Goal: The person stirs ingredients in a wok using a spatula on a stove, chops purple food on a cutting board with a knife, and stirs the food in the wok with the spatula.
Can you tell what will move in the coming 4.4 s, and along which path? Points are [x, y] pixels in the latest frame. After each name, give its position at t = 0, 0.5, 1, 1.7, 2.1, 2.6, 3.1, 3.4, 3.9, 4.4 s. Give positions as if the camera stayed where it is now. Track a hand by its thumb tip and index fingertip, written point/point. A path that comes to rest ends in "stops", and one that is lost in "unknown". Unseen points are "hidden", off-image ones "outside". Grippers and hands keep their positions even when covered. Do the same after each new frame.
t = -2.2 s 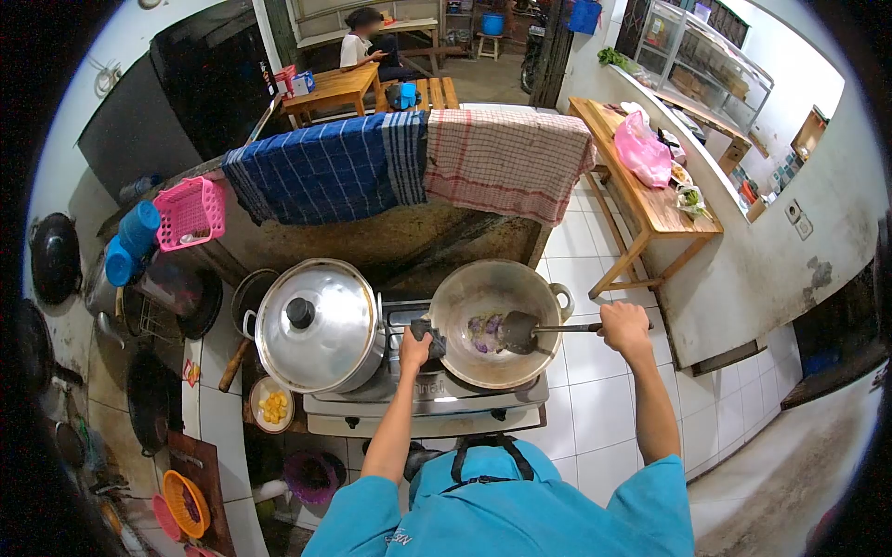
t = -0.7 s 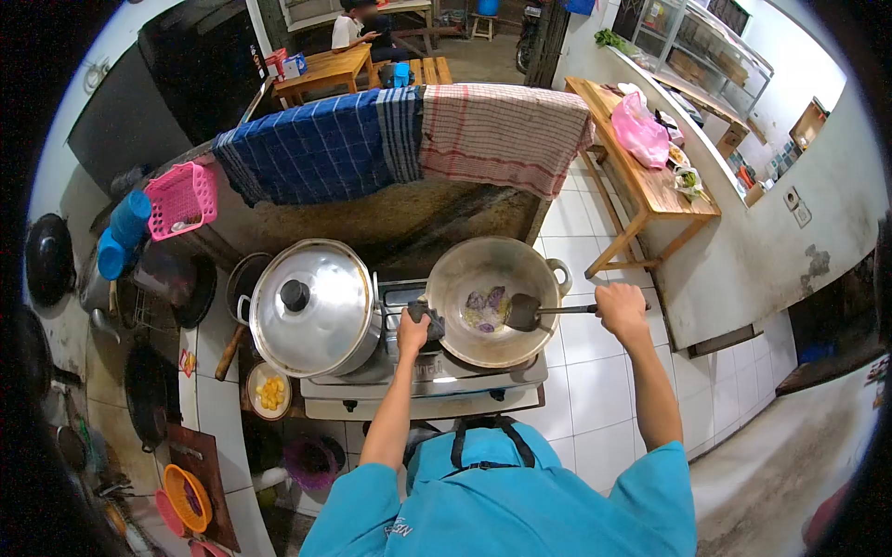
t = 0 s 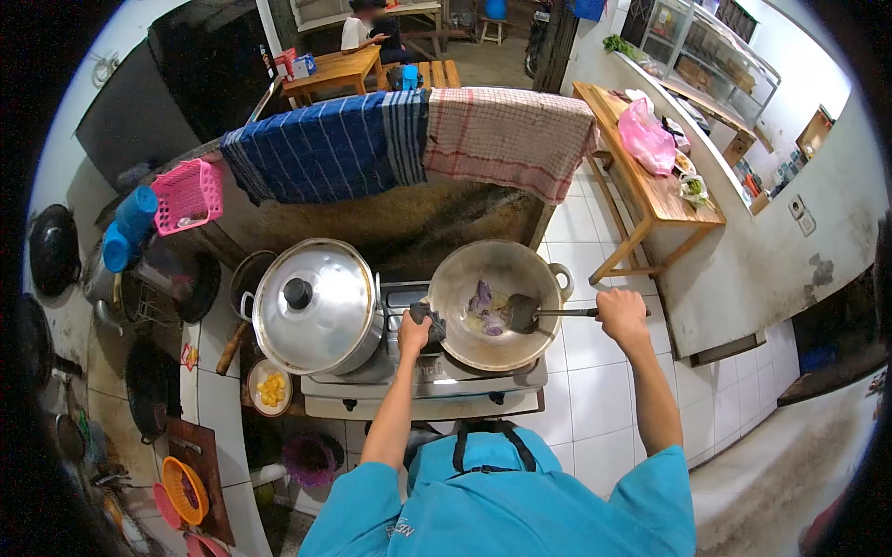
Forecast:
right hand: [605, 314]/[608, 312] [609, 316]/[611, 315] [605, 320]/[610, 319] [612, 324]/[613, 326] [602, 327]/[606, 326] [606, 331]/[606, 332] stops

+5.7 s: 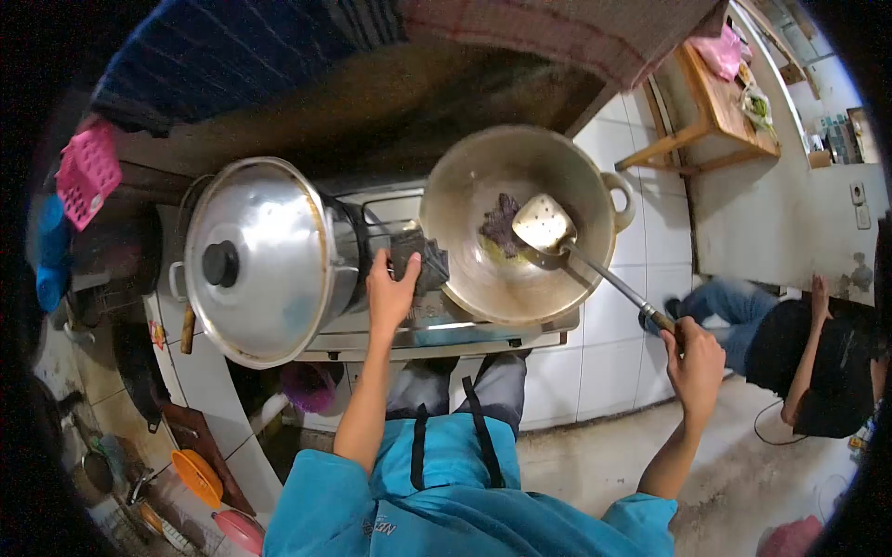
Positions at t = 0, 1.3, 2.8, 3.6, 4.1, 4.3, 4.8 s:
metal spatula with black handle: [596, 269] [627, 315] [631, 320] [638, 322] [629, 320] [641, 321] [628, 317]
left hand: [416, 255]/[398, 261] [416, 252]/[385, 244] [413, 248]/[404, 260] [416, 256]/[396, 265] [416, 252]/[404, 248] stops
right hand: [669, 333]/[684, 339] [695, 364]/[700, 368] [681, 349]/[674, 351] [690, 356]/[684, 353] [681, 350]/[676, 350] [691, 354]/[685, 353] [681, 344]/[676, 344]

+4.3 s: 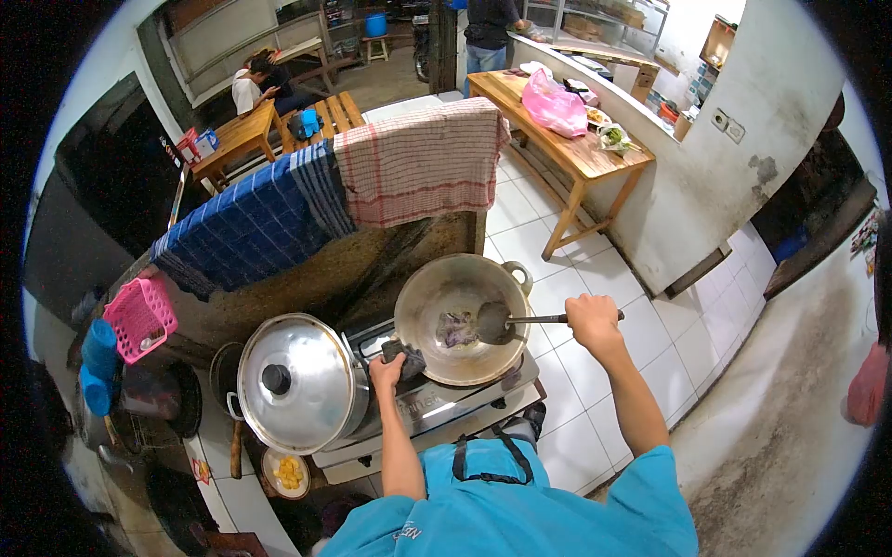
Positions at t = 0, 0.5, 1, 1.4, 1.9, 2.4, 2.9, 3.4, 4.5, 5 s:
metal spatula with black handle: [534, 319] [528, 323] [523, 320] [529, 318] [524, 320] [529, 317] [524, 326] [529, 323] [527, 311] [516, 331]
right hand: [580, 318]/[577, 321] [572, 318]/[571, 321] [566, 324]/[570, 319] [574, 321]/[574, 322] [572, 324]/[572, 325] [577, 329]/[576, 329] [573, 339]/[572, 339] [571, 348]/[575, 347] [585, 342]/[591, 339] [575, 366]/[583, 364]

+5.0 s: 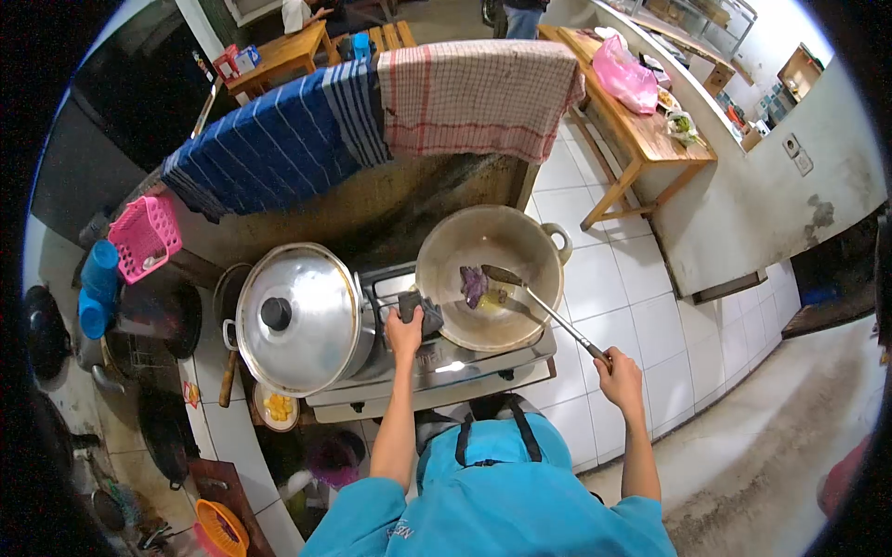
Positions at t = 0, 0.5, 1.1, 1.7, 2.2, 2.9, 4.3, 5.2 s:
metal spatula with black handle: [546, 308] [567, 294] [563, 292] [535, 287] [535, 279] [515, 302] [491, 334] [491, 334]
dark gray potholder cloth: [421, 311] [421, 312] [422, 313] [423, 314] [422, 313] [422, 312] [388, 368] [388, 368]
left hand: [419, 307]/[405, 315] [418, 305]/[406, 313] [416, 305]/[406, 312] [416, 306]/[405, 314] [412, 304]/[402, 312] [410, 304]/[402, 311] [363, 408]/[355, 409] [266, 548]/[265, 543]
right hand: [599, 362]/[607, 361] [617, 339]/[626, 344] [614, 296]/[625, 292] [593, 294]/[604, 290] [590, 289]/[603, 286] [555, 352]/[560, 336] [402, 385]/[392, 377] [273, 517]/[264, 515]

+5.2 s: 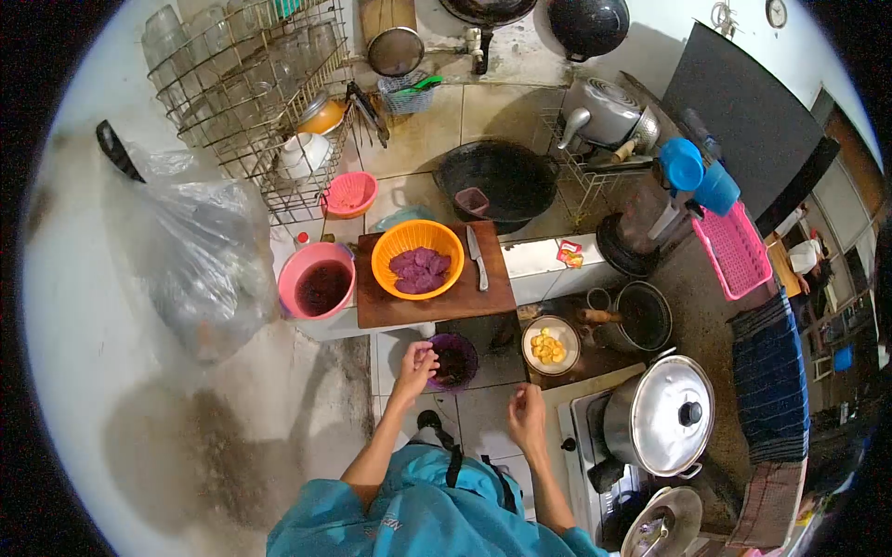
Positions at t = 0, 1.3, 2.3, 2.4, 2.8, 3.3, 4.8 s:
left hand: [432, 352]/[432, 346] [385, 278]/[380, 260] [425, 266]/[429, 257] [425, 268]/[427, 260] [414, 253]/[411, 246] [403, 233]/[399, 217] [403, 203]/[399, 197]
right hand: [515, 403]/[520, 393] [470, 258]/[472, 257] [447, 269]/[444, 280] [451, 266]/[449, 278] [457, 268]/[454, 279] [462, 266]/[458, 278] [474, 263]/[471, 270]

